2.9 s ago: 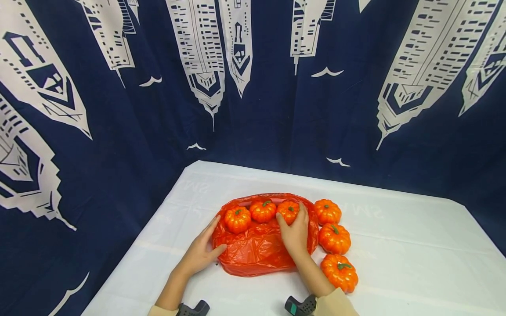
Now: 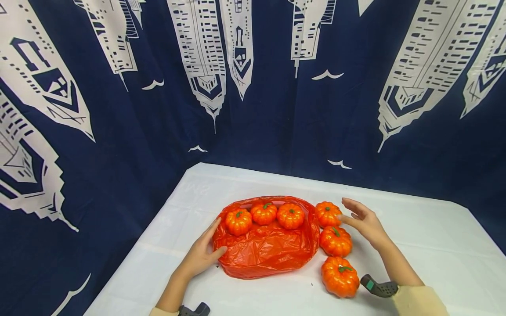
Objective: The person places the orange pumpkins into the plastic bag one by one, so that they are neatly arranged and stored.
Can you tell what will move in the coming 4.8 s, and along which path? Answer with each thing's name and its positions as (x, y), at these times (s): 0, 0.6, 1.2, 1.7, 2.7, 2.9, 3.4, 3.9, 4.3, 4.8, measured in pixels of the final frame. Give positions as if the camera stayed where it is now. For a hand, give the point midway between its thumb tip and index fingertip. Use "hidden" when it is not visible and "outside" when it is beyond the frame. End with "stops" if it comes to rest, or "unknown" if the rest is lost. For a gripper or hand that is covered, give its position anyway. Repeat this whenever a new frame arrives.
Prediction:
small orange pumpkin: (327, 214) (327, 214) (328, 215) (330, 213) (333, 208) (331, 208) (322, 211) (310, 214) (298, 218) (284, 225)
right hand: (346, 206) (339, 212) (338, 212) (340, 210) (347, 203) (346, 204) (336, 207) (323, 211) (312, 214) (298, 220)

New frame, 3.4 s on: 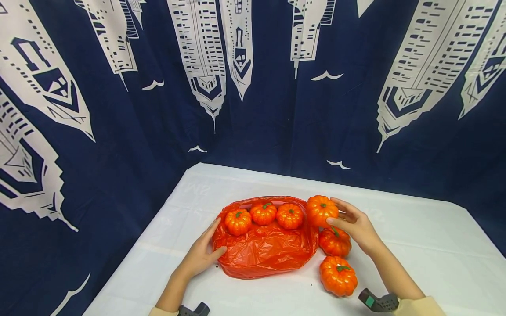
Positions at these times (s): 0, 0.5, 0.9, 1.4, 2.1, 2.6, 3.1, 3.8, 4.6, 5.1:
small orange pumpkin: (322, 211) (310, 214) (298, 218) (284, 225) (267, 229) (254, 239) (247, 244) (242, 247) stops
right hand: (336, 207) (323, 211) (312, 214) (297, 220) (279, 224) (265, 233) (258, 239) (253, 242) (255, 239) (266, 234)

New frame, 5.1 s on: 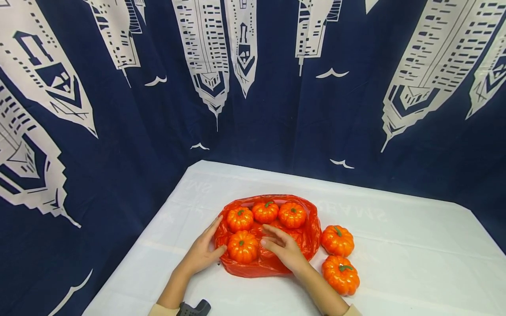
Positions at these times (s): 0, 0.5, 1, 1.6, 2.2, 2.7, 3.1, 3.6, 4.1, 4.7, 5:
right hand: (268, 233) (289, 230) (312, 227) (334, 228) (350, 227) (354, 225) (352, 228) (347, 232) (346, 233) (350, 230) (350, 227)

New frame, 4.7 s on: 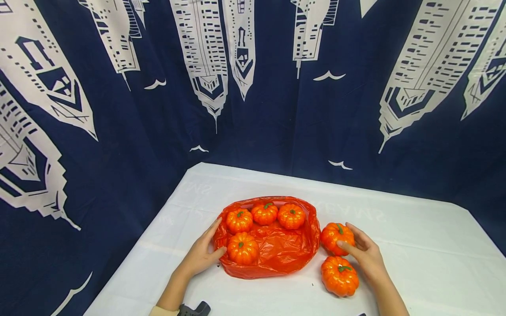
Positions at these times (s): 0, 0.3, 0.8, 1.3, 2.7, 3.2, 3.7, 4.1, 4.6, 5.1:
small orange pumpkin: (337, 239) (337, 236) (330, 230) (311, 227) (274, 235) (270, 238) stops
right hand: (348, 231) (349, 228) (341, 222) (322, 220) (282, 227) (279, 230) (278, 232) (278, 233) (282, 231) (289, 229)

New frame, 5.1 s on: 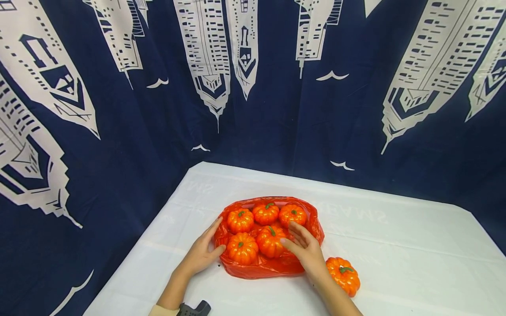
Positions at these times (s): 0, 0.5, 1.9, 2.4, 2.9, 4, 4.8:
small orange pumpkin: (343, 276) (343, 276) (343, 276) (341, 277) (341, 277) (341, 267) (318, 242)
right hand: (291, 229) (306, 231) (362, 261) (351, 270) (349, 272) (352, 261) (330, 239)

